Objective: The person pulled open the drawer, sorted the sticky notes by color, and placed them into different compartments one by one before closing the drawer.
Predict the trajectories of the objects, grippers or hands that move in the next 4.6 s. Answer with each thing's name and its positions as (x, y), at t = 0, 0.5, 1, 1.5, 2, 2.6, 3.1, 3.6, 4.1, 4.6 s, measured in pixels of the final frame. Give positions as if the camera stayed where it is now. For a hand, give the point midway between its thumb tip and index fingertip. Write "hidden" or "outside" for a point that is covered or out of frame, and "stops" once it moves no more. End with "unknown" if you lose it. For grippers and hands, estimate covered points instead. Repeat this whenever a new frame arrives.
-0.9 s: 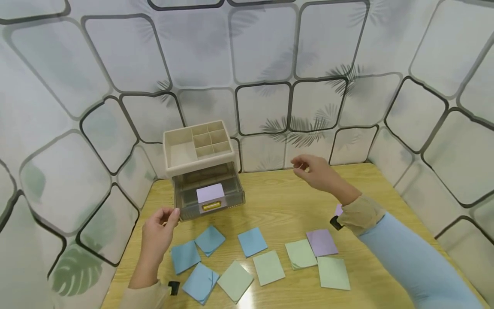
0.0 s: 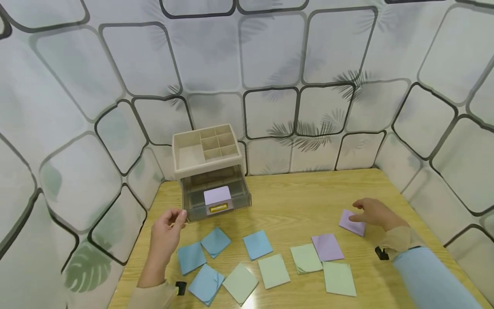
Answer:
purple sticky note pad: (352, 222) (352, 222) (353, 221) (353, 222) (352, 222) (350, 213) (336, 193) (309, 176) (280, 163) (251, 159)
right hand: (351, 211) (354, 220) (354, 221) (354, 223) (355, 223) (356, 207) (339, 188) (312, 171) (284, 156) (256, 152)

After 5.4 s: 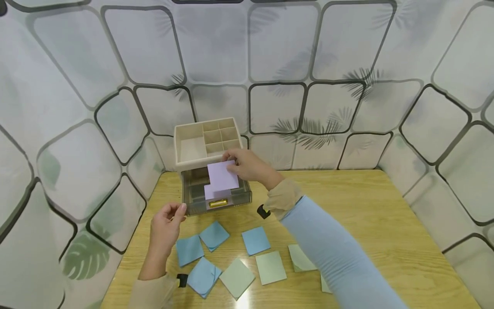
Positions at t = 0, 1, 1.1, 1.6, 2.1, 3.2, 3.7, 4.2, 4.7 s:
purple sticky note pad: (223, 176) (216, 188) stops
right hand: (225, 164) (217, 180) (218, 180) (218, 182) (219, 183) (224, 173) (257, 167) (301, 183) (321, 224)

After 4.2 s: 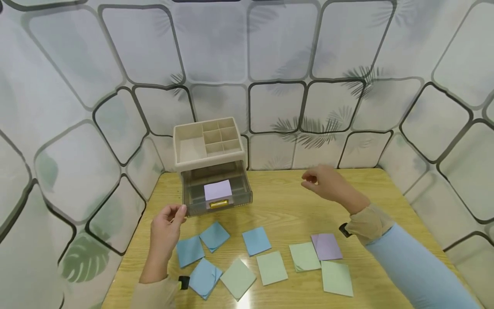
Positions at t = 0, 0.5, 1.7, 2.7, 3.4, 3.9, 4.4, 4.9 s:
purple sticky note pad: (326, 246) (326, 246) (326, 246) (326, 245) (326, 239) (323, 222) (303, 205) (280, 182)
right hand: (302, 182) (321, 223) (324, 244) (326, 242) (328, 229) (327, 212) (308, 195) (287, 174)

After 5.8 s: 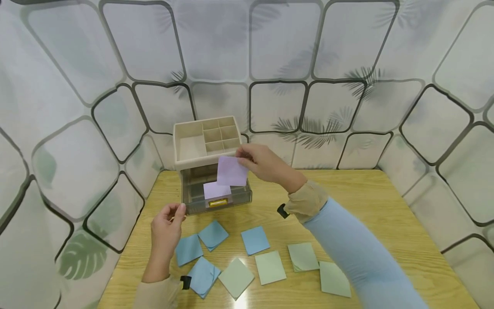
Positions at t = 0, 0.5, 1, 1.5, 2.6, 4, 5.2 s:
purple sticky note pad: (232, 171) (216, 177) (216, 184) (216, 186) (218, 188) (224, 182) (224, 182)
left hand: (185, 206) (184, 205) (184, 205) (185, 205) (184, 205) (176, 188) (205, 155)
right hand: (237, 160) (218, 164) (218, 174) (218, 178) (219, 182) (229, 208) (216, 217)

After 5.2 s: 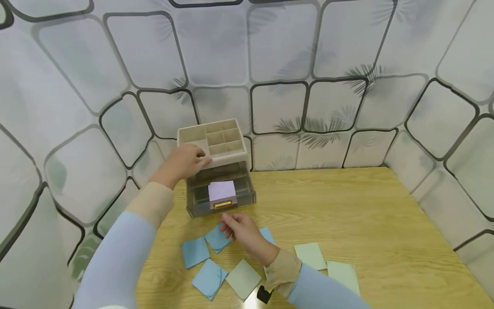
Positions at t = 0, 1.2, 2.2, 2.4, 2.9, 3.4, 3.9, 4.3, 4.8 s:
smoky plastic drawer with gold handle: (221, 194) (221, 194) (221, 191) (220, 188) (220, 182) (219, 177) (219, 174) stops
right hand: (220, 218) (222, 209) (221, 205) (221, 202) (220, 192) (218, 184) (217, 178) (216, 174) (219, 181)

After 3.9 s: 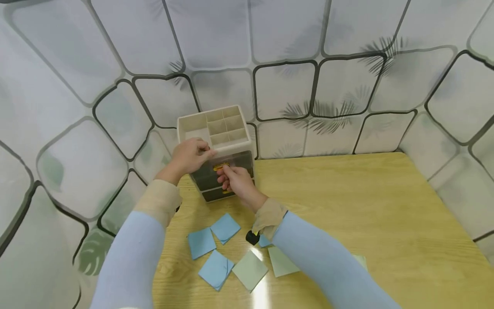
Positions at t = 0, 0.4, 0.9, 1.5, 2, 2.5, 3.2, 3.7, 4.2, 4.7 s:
smoky plastic drawer with gold handle: (216, 182) (216, 182) (216, 182) (223, 179) (223, 179) (223, 181) (224, 185) (226, 190) (227, 195) (227, 201)
right hand: (220, 171) (219, 166) (222, 173) (227, 181) (226, 180) (228, 183) (230, 191) (233, 198) (233, 207) (232, 216)

